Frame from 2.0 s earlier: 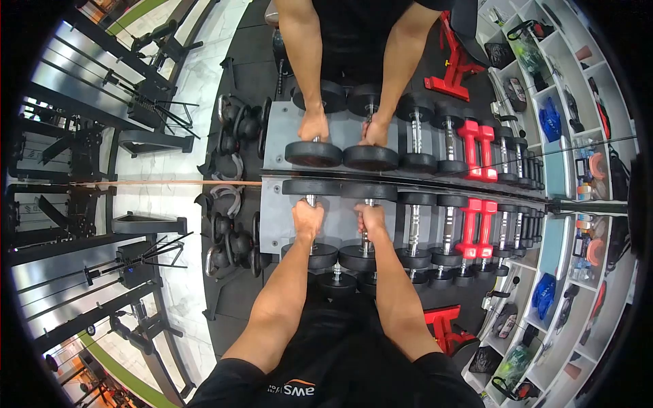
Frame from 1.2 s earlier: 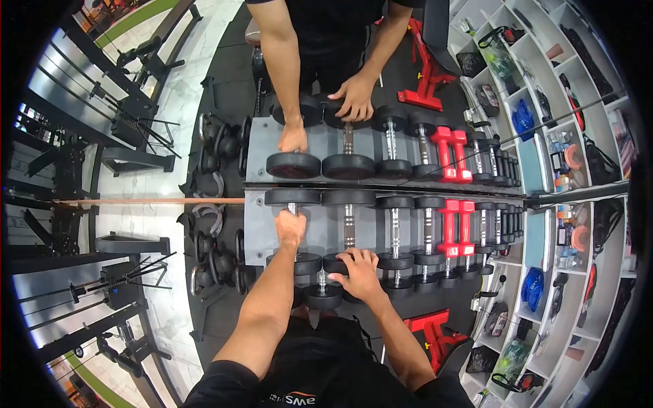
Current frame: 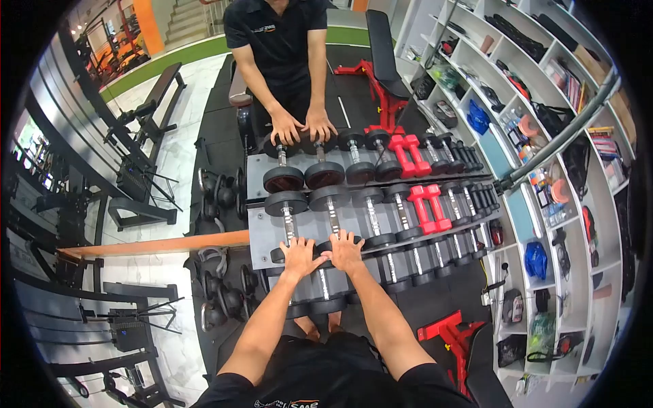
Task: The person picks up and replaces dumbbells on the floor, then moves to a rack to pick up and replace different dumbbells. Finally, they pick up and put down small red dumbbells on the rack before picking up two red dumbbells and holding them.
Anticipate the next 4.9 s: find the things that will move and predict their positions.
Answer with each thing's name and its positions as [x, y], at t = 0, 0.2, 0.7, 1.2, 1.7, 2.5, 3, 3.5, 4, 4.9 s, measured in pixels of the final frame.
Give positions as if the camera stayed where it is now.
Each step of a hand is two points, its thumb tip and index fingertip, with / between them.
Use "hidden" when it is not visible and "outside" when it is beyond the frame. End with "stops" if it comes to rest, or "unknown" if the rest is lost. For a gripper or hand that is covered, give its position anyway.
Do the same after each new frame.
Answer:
left hand: [326, 259]/[313, 244] [322, 263]/[313, 243] [320, 267]/[313, 245] [361, 299]/[357, 274] [448, 355]/[462, 331] [499, 324]/[510, 298] [508, 285]/[512, 259] [526, 264]/[527, 242] [526, 252]/[524, 231] [526, 225]/[517, 209]
right hand: [324, 254]/[334, 239] [323, 254]/[333, 236] [365, 304]/[374, 280] [420, 362]/[441, 345] [467, 376]/[492, 363] [505, 345]/[526, 332] [513, 310]/[529, 299] [534, 282]/[544, 267] [537, 259]/[544, 243] [529, 223]/[529, 204]

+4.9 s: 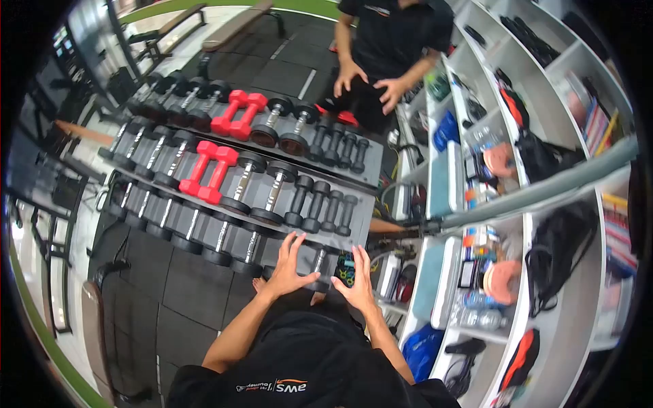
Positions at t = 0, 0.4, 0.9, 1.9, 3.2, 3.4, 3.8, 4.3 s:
small black dumbbell: [347, 215] [347, 215] [347, 215] [347, 215] [359, 225] stops
right hand: [334, 279]/[355, 247] [355, 250]/[368, 216] [345, 222]/[357, 198] [343, 209]/[356, 207] [352, 211]/[357, 216] stops

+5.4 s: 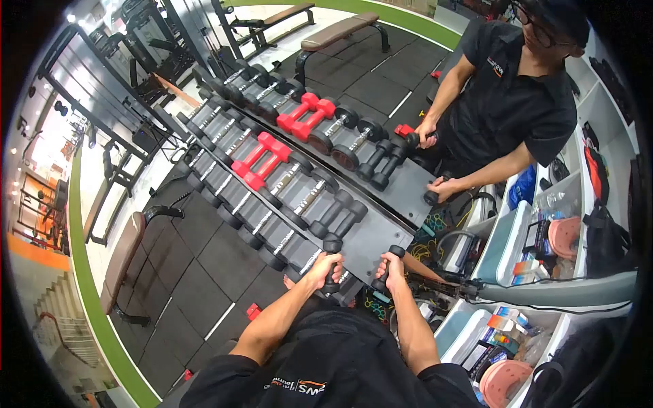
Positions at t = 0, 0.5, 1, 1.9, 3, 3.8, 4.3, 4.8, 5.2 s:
small black dumbbell: [388, 268] [374, 296] [336, 307] [187, 315] [129, 306] [111, 240] [106, 238] [93, 257] [88, 273]
small black dumbbell: [332, 266] [318, 294] [276, 310] [169, 322] [127, 329] [108, 271] [104, 266] [93, 282] [91, 299]
left hand: [342, 258]/[340, 264] [330, 286]/[327, 287] [287, 301]/[283, 304] [173, 318]/[173, 322] [126, 322]/[129, 327] [107, 262]/[109, 268] [104, 258]/[106, 264] [91, 275]/[94, 281] [89, 293]/[92, 298]
right hand: [383, 254]/[387, 261] [363, 285]/[373, 291] [321, 301]/[331, 304] [180, 314]/[185, 315] [128, 310]/[130, 307] [109, 246]/[113, 241] [105, 243]/[107, 238] [92, 262]/[94, 258] [87, 276]/[89, 273]

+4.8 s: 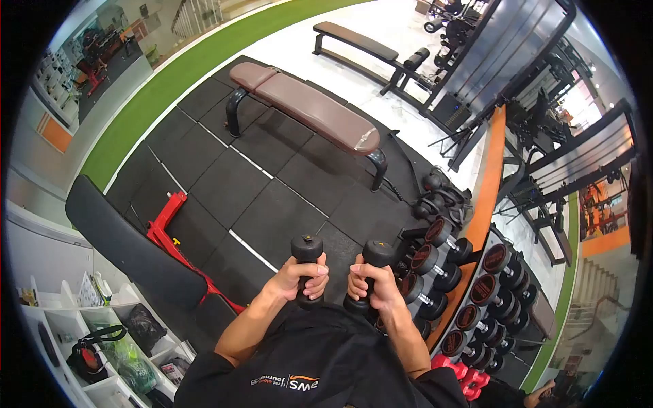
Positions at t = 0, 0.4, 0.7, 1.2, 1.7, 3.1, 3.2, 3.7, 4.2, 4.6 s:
small black dumbbell: [368, 276] [320, 228] [322, 193] [353, 139] [343, 121] [296, 132] [295, 137] [297, 166] [299, 183] [302, 188]
small black dumbbell: [308, 271] [258, 229] [259, 203] [289, 152] [278, 140] [237, 132] [240, 137] [255, 165] [264, 184] [263, 186]
left hand: [324, 269]/[313, 273] [271, 222]/[262, 230] [270, 198]/[261, 206] [297, 145]/[290, 154] [283, 134]/[278, 141] [244, 128]/[242, 130] [248, 134]/[245, 136] [261, 161]/[259, 164] [268, 179]/[267, 182] [266, 181]/[265, 183]
right hand: [354, 267]/[366, 275] [310, 220]/[321, 229] [313, 188]/[324, 196] [345, 134]/[355, 141] [336, 116]/[343, 120] [292, 130]/[295, 134] [293, 136]/[295, 139] [297, 164]/[299, 167] [299, 179]/[301, 182] [302, 184]/[303, 186]

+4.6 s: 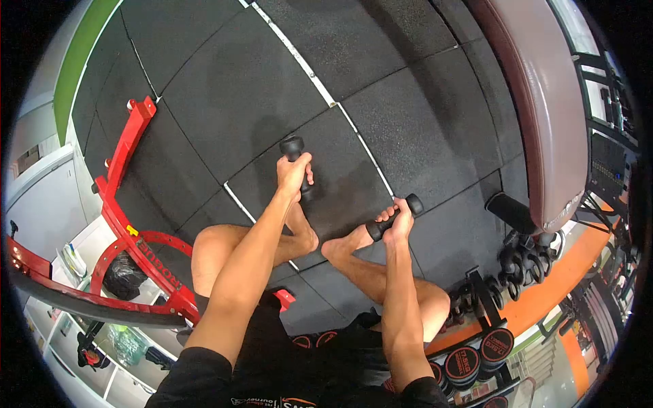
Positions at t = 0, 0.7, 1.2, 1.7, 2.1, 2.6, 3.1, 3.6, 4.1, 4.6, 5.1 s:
small black dumbbell: [394, 217] [389, 176] [383, 169] [382, 170] [380, 167] [380, 167] [380, 167] [380, 167] [380, 167] [380, 167] hidden
small black dumbbell: [299, 168] [301, 127] [303, 126] [308, 123] [311, 128] [311, 128] [311, 128] [311, 128] hidden hidden hidden
left hand: [310, 156]/[307, 160] [309, 126]/[297, 123] [313, 126]/[296, 121] [318, 125]/[299, 119] [319, 184]/[290, 167] [408, 407]/[391, 342] unknown
right hand: [397, 198]/[397, 206] [387, 166]/[389, 167] [379, 159]/[389, 171] [377, 164]/[393, 172] [384, 224]/[394, 216] [427, 398]/[472, 349] unknown

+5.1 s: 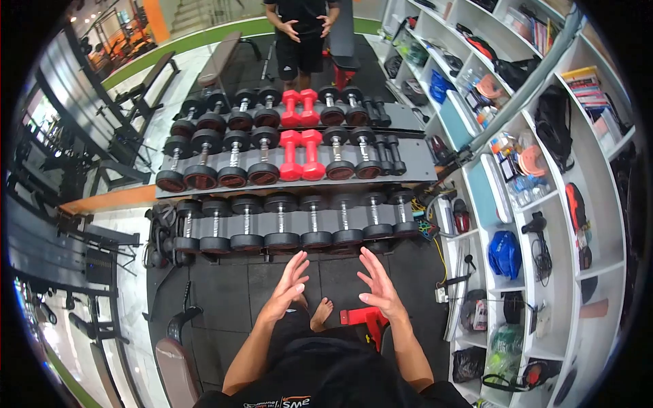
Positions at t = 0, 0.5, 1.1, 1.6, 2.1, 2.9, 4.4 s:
left hand: [303, 286]/[301, 253] [306, 207]/[311, 179] [337, 187]/[342, 167] [415, 191]/[409, 171] [446, 202]/[441, 181] [428, 163]/[417, 149] [429, 157]/[404, 147]
right hand: [361, 300]/[367, 251] [355, 236]/[369, 195] [377, 216]/[396, 186] [442, 226]/[452, 195] unknown

